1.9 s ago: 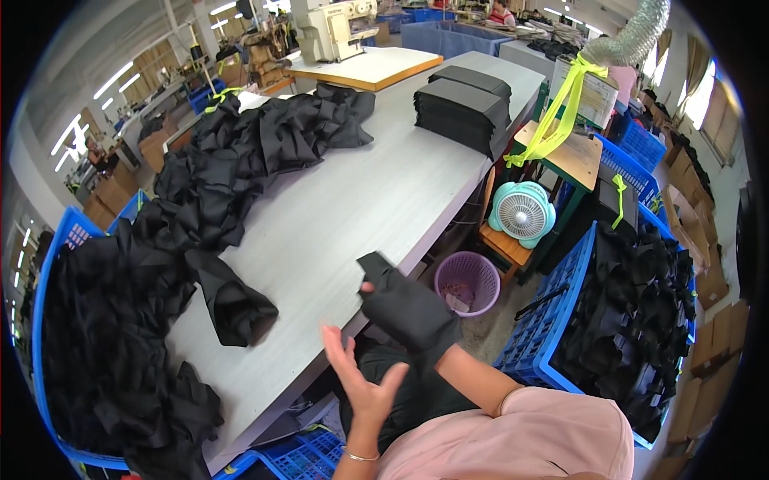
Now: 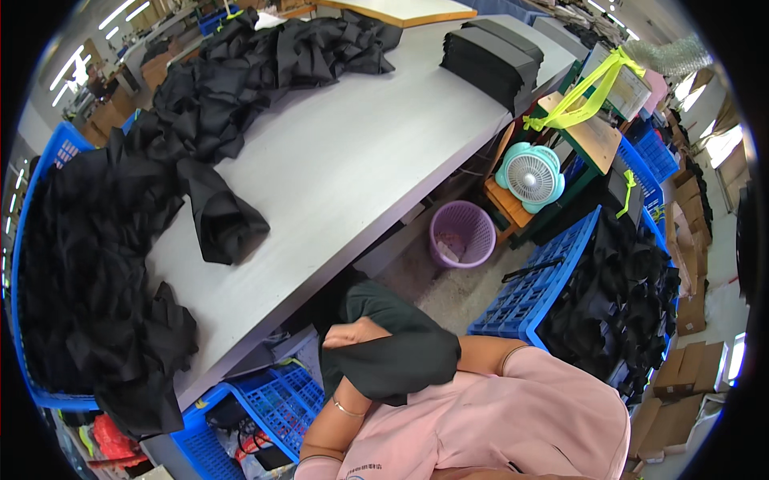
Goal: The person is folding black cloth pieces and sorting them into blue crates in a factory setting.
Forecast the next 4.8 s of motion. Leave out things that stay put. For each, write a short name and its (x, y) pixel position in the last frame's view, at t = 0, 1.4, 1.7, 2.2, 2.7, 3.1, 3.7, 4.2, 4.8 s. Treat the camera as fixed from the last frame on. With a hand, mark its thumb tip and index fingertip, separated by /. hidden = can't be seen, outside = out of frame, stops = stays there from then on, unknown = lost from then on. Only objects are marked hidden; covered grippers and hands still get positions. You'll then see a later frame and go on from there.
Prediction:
black fabric pouch with strap loop: (394, 360) (347, 341) (317, 323) (323, 313) (296, 217) (310, 214) (324, 210) (306, 200) (290, 210)
left hand: (400, 338)/(399, 323) (328, 293)/(314, 263) (346, 293)/(340, 264) (358, 295)/(350, 271) (298, 268)/(302, 250) (279, 239)/(260, 224) (315, 240)/(312, 229) (299, 239)/(277, 233) (260, 261)/(242, 253)
right hand: (342, 334)/(339, 333) (373, 256)/(379, 274) (377, 226)/(366, 224) (372, 275)/(355, 258) (348, 171)/(346, 169) (362, 217)/(350, 219) (360, 205)/(336, 203) (338, 200)/(345, 190) (428, 148)/(430, 136)

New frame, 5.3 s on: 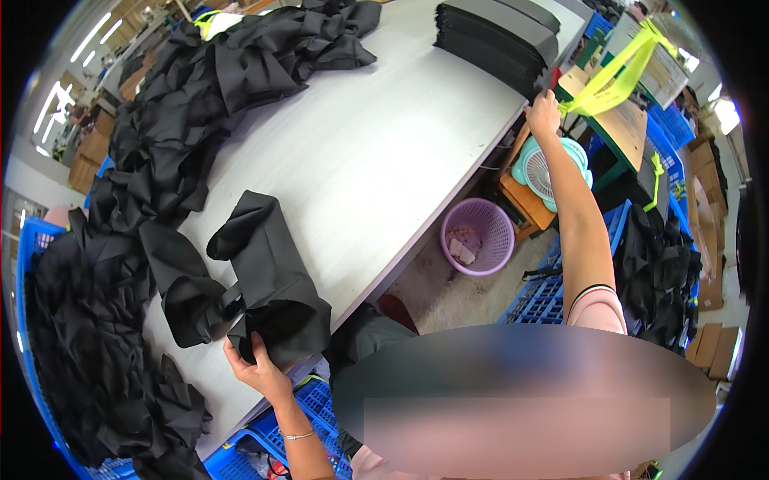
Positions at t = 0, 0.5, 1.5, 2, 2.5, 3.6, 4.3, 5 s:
black fabric pouch with strap loop: (272, 278) (273, 279) (274, 291) (271, 295) (271, 295) (297, 285) (339, 317) (335, 325)
stack of dark gray panels: (494, 44) (488, 53) (364, 150) (392, 139) stops
single dark gray insert panel: hidden hidden hidden (370, 182) (404, 348) (395, 365) hidden hidden
left hand: (253, 335)/(237, 328) (259, 333)/(245, 325) (265, 332)/(245, 317) (334, 363)/(335, 334) (390, 372)/(436, 330) (338, 357)/(341, 344) (378, 388)/(323, 381) (365, 397)/(344, 388)
right hand: (526, 107)/(537, 101) (508, 121)/(512, 119) (404, 153)/(424, 141) (406, 243)/(426, 249) (444, 397)/(434, 387) (370, 341)/(359, 311) (363, 322)/(350, 305) (362, 322)/(348, 316)

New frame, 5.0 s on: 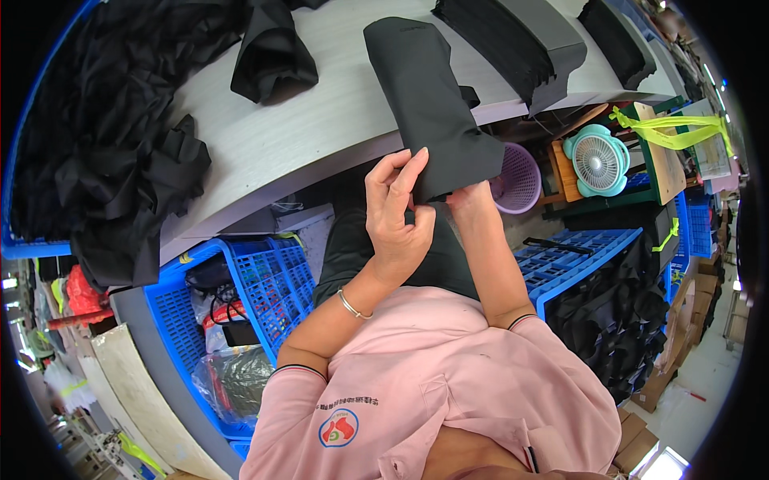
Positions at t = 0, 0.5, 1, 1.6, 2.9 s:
black fabric pouch with strap loop: (430, 110) (412, 102) (414, 105) (404, 141) (616, 322)
left hand: (414, 199)/(423, 155) (361, 180)/(355, 154) (393, 191)/(400, 178) (363, 198)/(365, 177) (421, 200)/(421, 184)
right hand: (448, 125)/(431, 122) (407, 148)/(403, 128) (392, 172)/(385, 147) (386, 217)/(392, 204) (614, 343)/(619, 332)

